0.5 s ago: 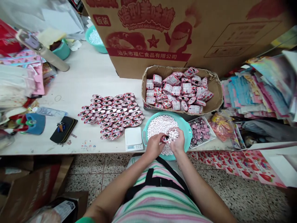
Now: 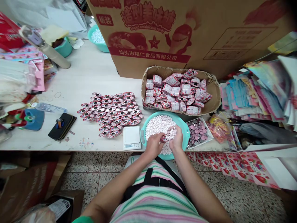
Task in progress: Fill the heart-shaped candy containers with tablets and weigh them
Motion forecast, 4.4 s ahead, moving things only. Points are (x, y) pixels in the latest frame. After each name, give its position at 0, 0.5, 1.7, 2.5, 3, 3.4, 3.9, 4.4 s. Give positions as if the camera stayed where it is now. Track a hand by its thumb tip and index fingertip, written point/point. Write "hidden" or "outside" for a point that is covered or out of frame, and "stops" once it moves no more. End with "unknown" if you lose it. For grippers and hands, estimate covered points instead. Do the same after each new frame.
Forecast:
pink heart-shaped candy container: (163, 139) (168, 136) (166, 133) (166, 135) (147, 132) (137, 138) (145, 138) (159, 139)
left hand: (164, 143)/(166, 136) (169, 141)/(170, 134) (168, 139)/(167, 131) (168, 140)/(166, 132) (150, 137)/(145, 130) (139, 141)/(135, 135) (146, 142)/(145, 134) (159, 143)/(160, 135)
right hand: (177, 126)/(174, 130) (181, 125)/(178, 128) (179, 123)/(173, 131) (193, 126)/(178, 130) (197, 130)/(185, 133) (169, 137)/(168, 136) (165, 135)/(167, 139) (175, 127)/(174, 129)

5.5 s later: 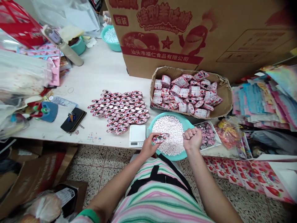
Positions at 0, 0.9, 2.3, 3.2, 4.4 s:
pink heart-shaped candy container: (160, 138) (135, 133) (136, 132) (156, 130) (132, 133)
left hand: (161, 142)/(159, 135) (135, 137)/(133, 131) (135, 135)/(135, 131) (151, 134)/(158, 129) (136, 135)/(131, 132)
right hand: (195, 127)/(195, 135) (190, 141)/(191, 148) (178, 155)/(177, 150) (187, 139)/(184, 140) (186, 138)/(183, 140)

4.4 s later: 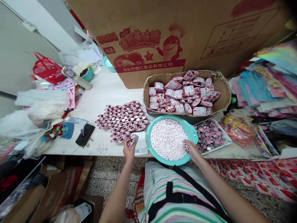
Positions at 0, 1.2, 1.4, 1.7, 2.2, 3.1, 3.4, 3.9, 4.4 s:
left hand: (136, 142)/(131, 140) (135, 165)/(129, 163) (135, 161)/(130, 159) (137, 160)/(131, 157) (130, 169)/(126, 167) (125, 164)/(122, 163) (127, 161)/(124, 160) (133, 155)/(129, 152) (136, 143)/(134, 137)
right hand: (184, 140)/(183, 142) (180, 143)/(180, 145) (177, 144)/(177, 145) (155, 140)/(155, 142) (131, 138)/(131, 140) (132, 134)/(133, 135) (154, 127)/(154, 131) (169, 139)/(169, 144) (171, 146)/(171, 148)

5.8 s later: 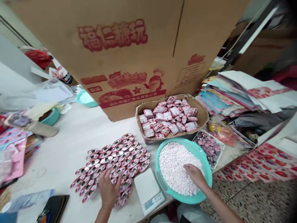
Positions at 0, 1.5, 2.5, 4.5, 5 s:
pink heart-shaped candy container: hidden hidden (190, 110) (176, 178) (188, 178)
handful of white tablets: hidden hidden hidden (189, 167) (196, 169)
left hand: (120, 174)/(112, 168) (190, 110)/(188, 109) (188, 118)/(193, 114) (178, 185)/(174, 174) (186, 187)/(187, 173)
right hand: (185, 165)/(184, 169) (183, 155)/(183, 152) (186, 153)/(184, 151) (186, 156)/(187, 161) (195, 158)/(194, 162)

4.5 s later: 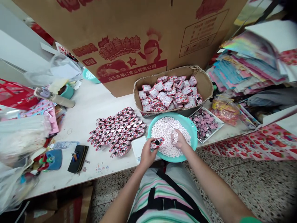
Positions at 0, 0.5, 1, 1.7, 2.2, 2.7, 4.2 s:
pink heart-shaped candy container: (157, 142) (168, 144) (168, 143) (167, 139) (168, 139) (170, 138) (160, 138)
left hand: (157, 148)/(156, 140) (165, 150)/(168, 141) (168, 149)/(170, 140) (170, 144)/(169, 135) (171, 145)/(170, 136) (172, 144)/(171, 135) (162, 142)/(158, 135)
right hand: (174, 129)/(173, 133) (177, 130)/(176, 133) (177, 130)/(175, 133) (175, 128)/(171, 132) (176, 127)/(171, 132) (178, 127)/(171, 133) (167, 144)/(171, 144)

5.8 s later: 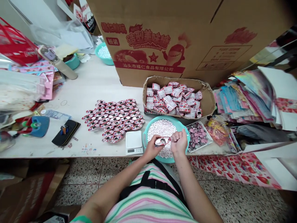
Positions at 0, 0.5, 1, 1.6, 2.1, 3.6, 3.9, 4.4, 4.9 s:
pink heart-shaped candy container: (161, 141) (163, 141) (164, 143) (149, 140) (134, 142) (134, 140) stops
left hand: (165, 146)/(163, 139) (163, 147)/(163, 139) (166, 148)/(165, 139) (149, 144)/(149, 138) (136, 145)/(133, 140) (123, 159)/(120, 152) (120, 164)/(119, 159) (123, 159)/(122, 154) (134, 142)/(134, 137)
right hand: (185, 128)/(182, 138) (186, 132)/(183, 140) (180, 134)/(172, 140) (185, 137)/(179, 140) (168, 148)/(168, 151) (168, 149)/(168, 150) (168, 149)/(169, 150) (167, 149)/(168, 151) (168, 148)/(169, 147)

